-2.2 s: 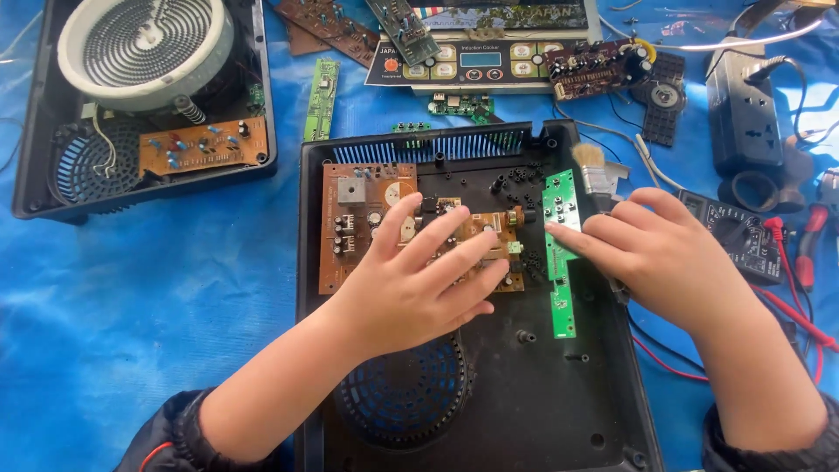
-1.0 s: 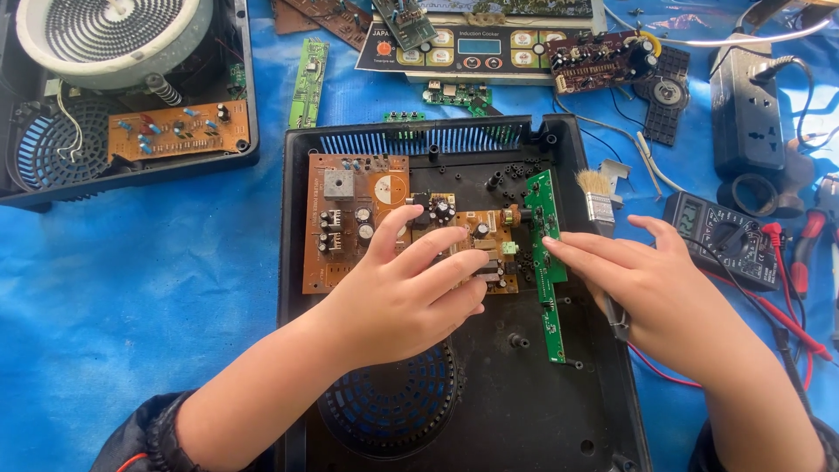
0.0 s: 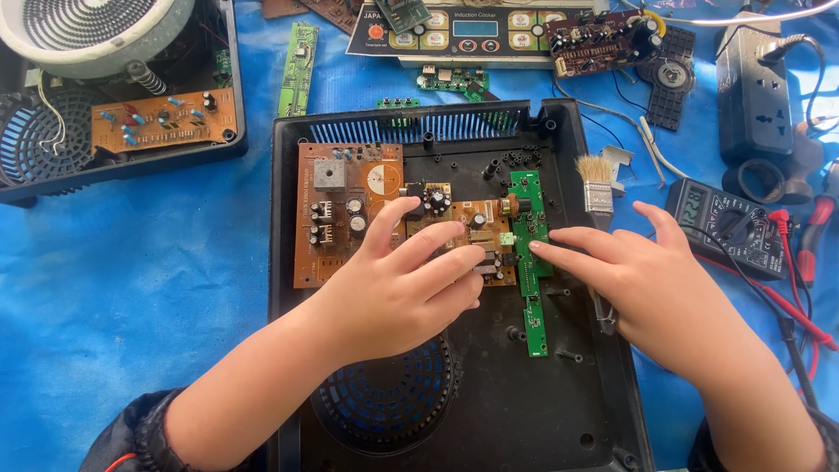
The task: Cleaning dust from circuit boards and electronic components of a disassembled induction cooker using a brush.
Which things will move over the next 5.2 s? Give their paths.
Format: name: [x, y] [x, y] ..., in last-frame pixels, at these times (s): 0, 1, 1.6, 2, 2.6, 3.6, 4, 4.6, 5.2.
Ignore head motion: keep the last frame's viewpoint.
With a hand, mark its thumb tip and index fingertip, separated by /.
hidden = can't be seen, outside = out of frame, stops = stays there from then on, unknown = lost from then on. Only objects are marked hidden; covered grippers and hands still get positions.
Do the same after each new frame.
paintbrush with grey and black handle: [600, 226] [600, 226] [600, 226] [600, 226] [600, 226] [656, 175] [656, 158] [665, 143] [662, 162]
left hand: [475, 289]/[470, 280] [473, 291]/[466, 283] [472, 293]/[466, 284] [471, 300]/[467, 286] [473, 309]/[475, 283] [477, 295]/[463, 294] [448, 280]/[451, 269] [430, 274]/[447, 259] [436, 269]/[440, 261]
right hand: [630, 294]/[541, 245] [622, 288]/[534, 247] [626, 294]/[533, 253] [625, 293]/[532, 255] [627, 292]/[534, 253] [616, 208]/[588, 185] [610, 191]/[582, 171] [614, 176]/[594, 150] [608, 194]/[603, 180]

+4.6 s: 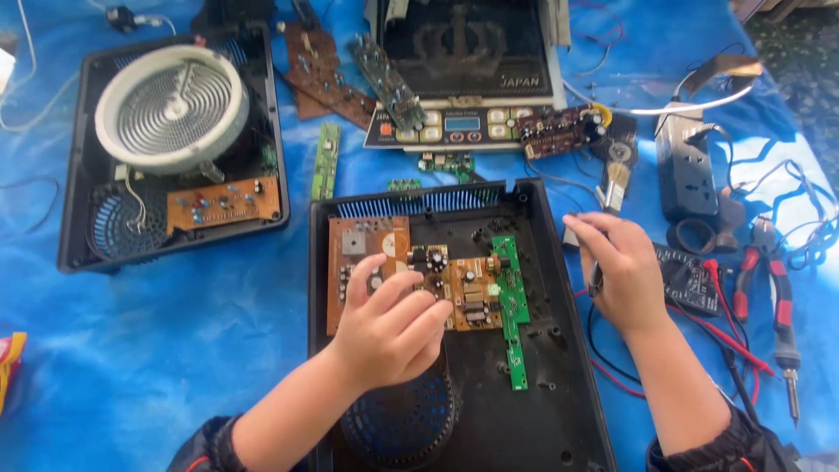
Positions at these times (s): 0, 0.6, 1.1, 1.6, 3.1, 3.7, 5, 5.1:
paintbrush with grey and black handle: [608, 218] [616, 228] [568, 239] [491, 284] [498, 318] [506, 317] [490, 324] [495, 319]
small finned aluminium heatsink: [573, 236] [569, 227] [484, 264] [393, 317] [387, 295] [376, 291] [390, 289] [390, 293]
left hand: [437, 322]/[450, 310] [441, 318]/[444, 312] [449, 339]/[449, 322] [439, 337]/[418, 264] [412, 292]/[408, 282] [414, 306]/[408, 269] [411, 302]/[403, 282] [409, 303]/[400, 282]
right hand: [581, 237]/[562, 218] [579, 250]/[574, 239] [521, 305]/[510, 288] [472, 337]/[454, 314] [498, 326]/[489, 317] [517, 317]/[503, 309] [496, 325]/[482, 316] [503, 322]/[491, 313]

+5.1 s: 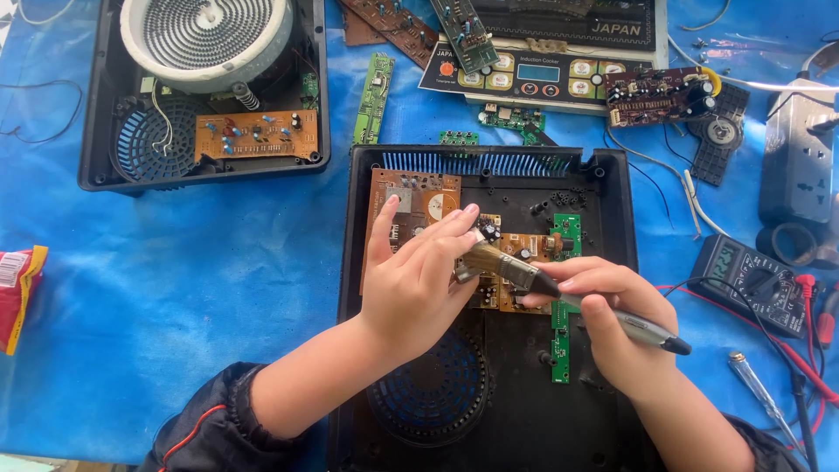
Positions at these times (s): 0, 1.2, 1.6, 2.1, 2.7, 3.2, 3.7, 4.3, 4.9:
paintbrush with grey and black handle: [566, 295] [579, 294] [585, 303] [562, 315] [559, 316] [565, 314] [575, 313] [564, 330] [581, 315]
left hand: [469, 263]/[469, 242] [472, 264]/[477, 220] [477, 266]/[479, 221] [476, 266]/[477, 222] [474, 262]/[474, 215] [479, 253]/[476, 214] [475, 256]/[478, 217] [483, 259]/[485, 223] [477, 263]/[482, 223]
right hand: [585, 303]/[569, 290] [582, 303]/[586, 292] [597, 324]/[597, 316] [573, 331]/[565, 320] [563, 336]/[557, 325] [565, 331]/[558, 321] [588, 326]/[573, 313] [576, 343]/[559, 324] [618, 320]/[601, 301]

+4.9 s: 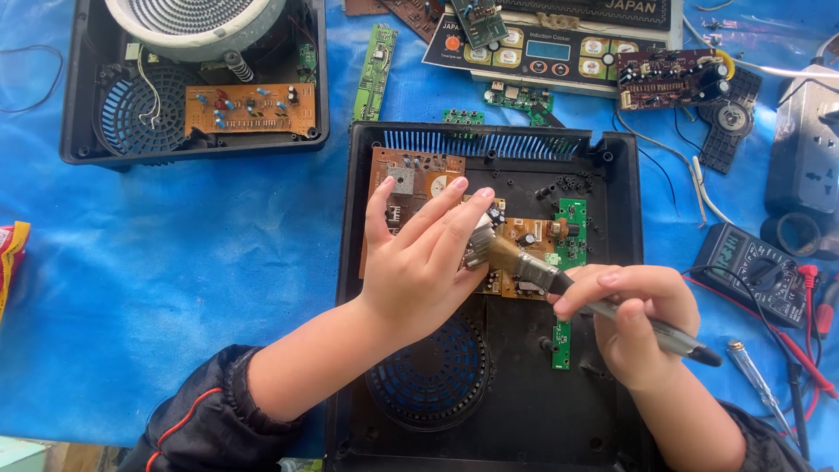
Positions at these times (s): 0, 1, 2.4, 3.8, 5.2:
small finned aluminium heatsink: [478, 244] [478, 242] [479, 242] [486, 241] [496, 243]
left hand: [480, 244]/[488, 202] [483, 239]/[489, 200] [472, 246]/[481, 218] [490, 245]/[488, 211] [497, 249]/[502, 210]
right hand: [629, 306]/[611, 286] [586, 310]/[582, 293] [594, 322]/[575, 311] [617, 298]/[592, 290] [653, 313]/[610, 308]

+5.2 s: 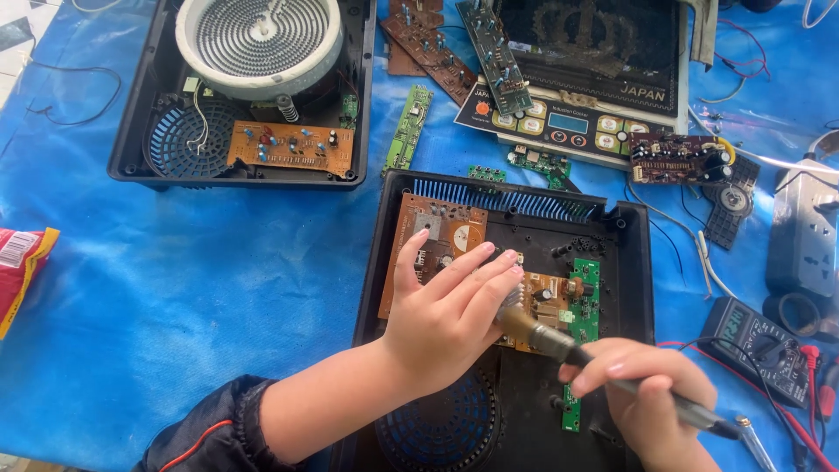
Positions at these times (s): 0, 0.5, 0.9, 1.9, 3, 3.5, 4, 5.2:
paintbrush with grey and black handle: [607, 371] [615, 355] [622, 352] [621, 356] [614, 361] [602, 360] [615, 351] [636, 353]
left hand: [508, 307]/[517, 271] [514, 304]/[517, 273] [514, 307]/[520, 272] [515, 312]/[520, 276] [509, 311]/[521, 274] [515, 312]/[520, 276] [516, 310]/[520, 274] [527, 298]/[533, 269]
right hand: [655, 379]/[615, 372] [653, 357]/[624, 350] [670, 355]/[632, 348] [661, 353]/[625, 347] [653, 360]/[618, 357] [628, 355]/[597, 347] [650, 344]/[612, 338] [657, 376]/[639, 348]

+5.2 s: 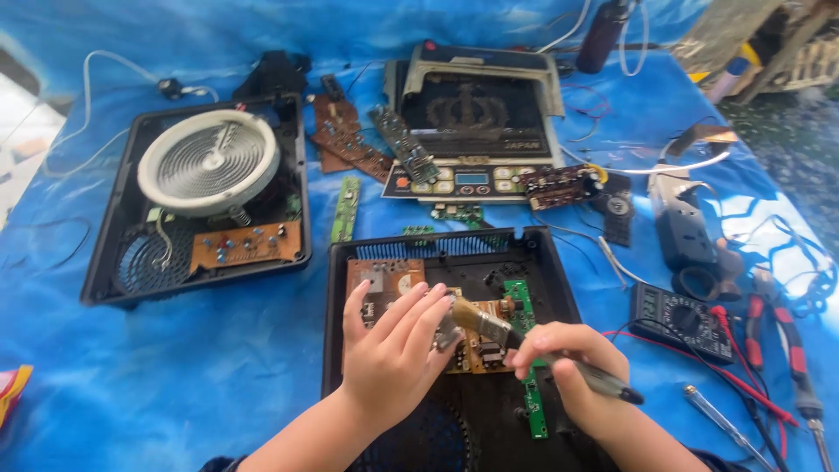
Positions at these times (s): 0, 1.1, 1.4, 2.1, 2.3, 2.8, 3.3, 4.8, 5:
paintbrush with grey and black handle: [537, 350] [515, 370] [513, 377] [532, 358] [542, 342] [526, 354] [530, 359] [536, 350] [523, 361]
right hand: [556, 363]/[541, 346] [530, 386]/[506, 376] [531, 398]/[501, 385] [574, 360]/[534, 354] [585, 349]/[550, 337] [563, 358]/[534, 337] [576, 362]/[536, 346] [566, 354]/[540, 340] [551, 363]/[517, 365]

